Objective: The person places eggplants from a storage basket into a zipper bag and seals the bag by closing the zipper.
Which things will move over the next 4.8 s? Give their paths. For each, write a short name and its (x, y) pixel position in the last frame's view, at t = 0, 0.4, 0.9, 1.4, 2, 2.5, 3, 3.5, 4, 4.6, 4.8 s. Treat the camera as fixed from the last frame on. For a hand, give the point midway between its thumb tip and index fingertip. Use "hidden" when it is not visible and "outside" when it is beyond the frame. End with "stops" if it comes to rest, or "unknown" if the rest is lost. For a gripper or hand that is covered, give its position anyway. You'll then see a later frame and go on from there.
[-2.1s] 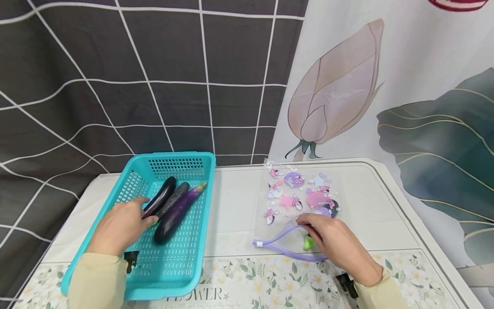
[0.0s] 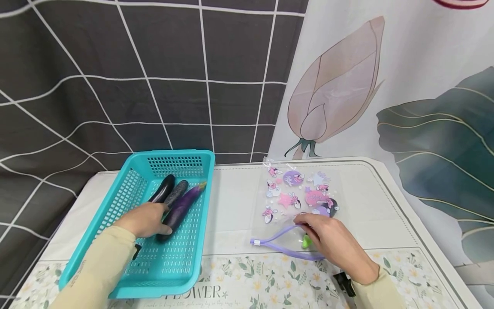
large purple eggplant: (178, 211) (180, 211) (180, 211) (179, 210) (177, 209) (176, 209) (175, 209) (175, 207) (174, 205) stops
left hand: (171, 222) (175, 226) (178, 221) (172, 230) (169, 228) (166, 229) (165, 228) (164, 227) (161, 226) (159, 220) (159, 219)

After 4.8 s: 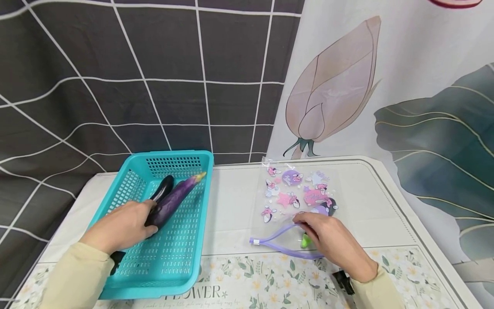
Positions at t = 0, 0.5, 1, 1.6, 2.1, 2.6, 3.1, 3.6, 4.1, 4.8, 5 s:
large purple eggplant: (171, 203) (172, 200) (174, 199) (183, 203) (189, 202) (199, 204) (207, 209) (216, 217) (226, 226) (233, 238) (235, 241)
left hand: (158, 219) (158, 217) (163, 216) (167, 218) (171, 218) (179, 219) (185, 221) (195, 230) (204, 238) (211, 249) (213, 252)

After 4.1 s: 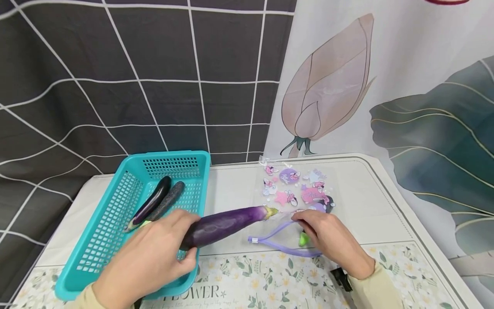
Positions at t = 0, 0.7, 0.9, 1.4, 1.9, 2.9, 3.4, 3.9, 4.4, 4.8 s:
large purple eggplant: (223, 226) (230, 238) (233, 240) (237, 243) (241, 245) (257, 251) (263, 252) (268, 250) (273, 248) (274, 248)
left hand: (201, 238) (208, 249) (210, 252) (216, 255) (219, 258) (237, 269) (246, 271) (251, 271) (258, 267) (260, 266)

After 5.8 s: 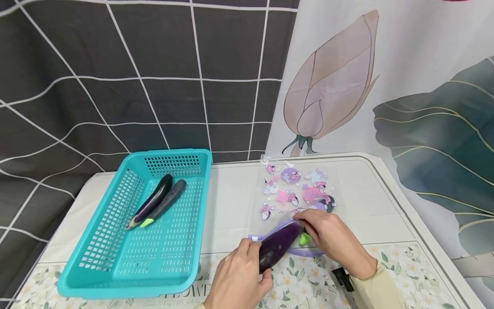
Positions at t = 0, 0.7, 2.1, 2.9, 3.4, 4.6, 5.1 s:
large purple eggplant: (281, 244) (286, 241) (296, 239) (298, 238) (298, 235) (300, 231) (301, 230)
left hand: (267, 261) (274, 256) (283, 261) (289, 261) (290, 259) (295, 255) (297, 252)

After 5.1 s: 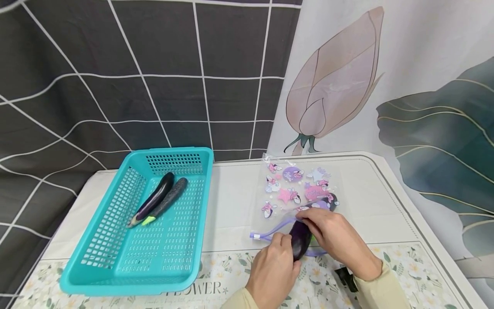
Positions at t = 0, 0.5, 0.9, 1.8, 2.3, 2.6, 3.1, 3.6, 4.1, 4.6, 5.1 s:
large purple eggplant: (303, 229) (304, 227) (303, 225) (305, 221) (306, 219) (307, 217) (308, 216) stops
left hand: (299, 252) (300, 248) (301, 246) (301, 242) (300, 238) (300, 236) (300, 235) (301, 234) (302, 232) (301, 235) (302, 237)

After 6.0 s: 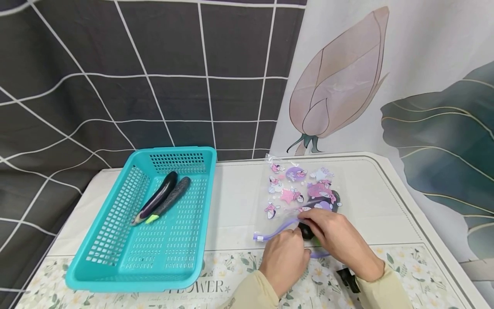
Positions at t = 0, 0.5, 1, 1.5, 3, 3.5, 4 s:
left hand: (306, 245) (303, 245) (301, 240) (292, 234) (258, 220) (246, 217) (236, 214)

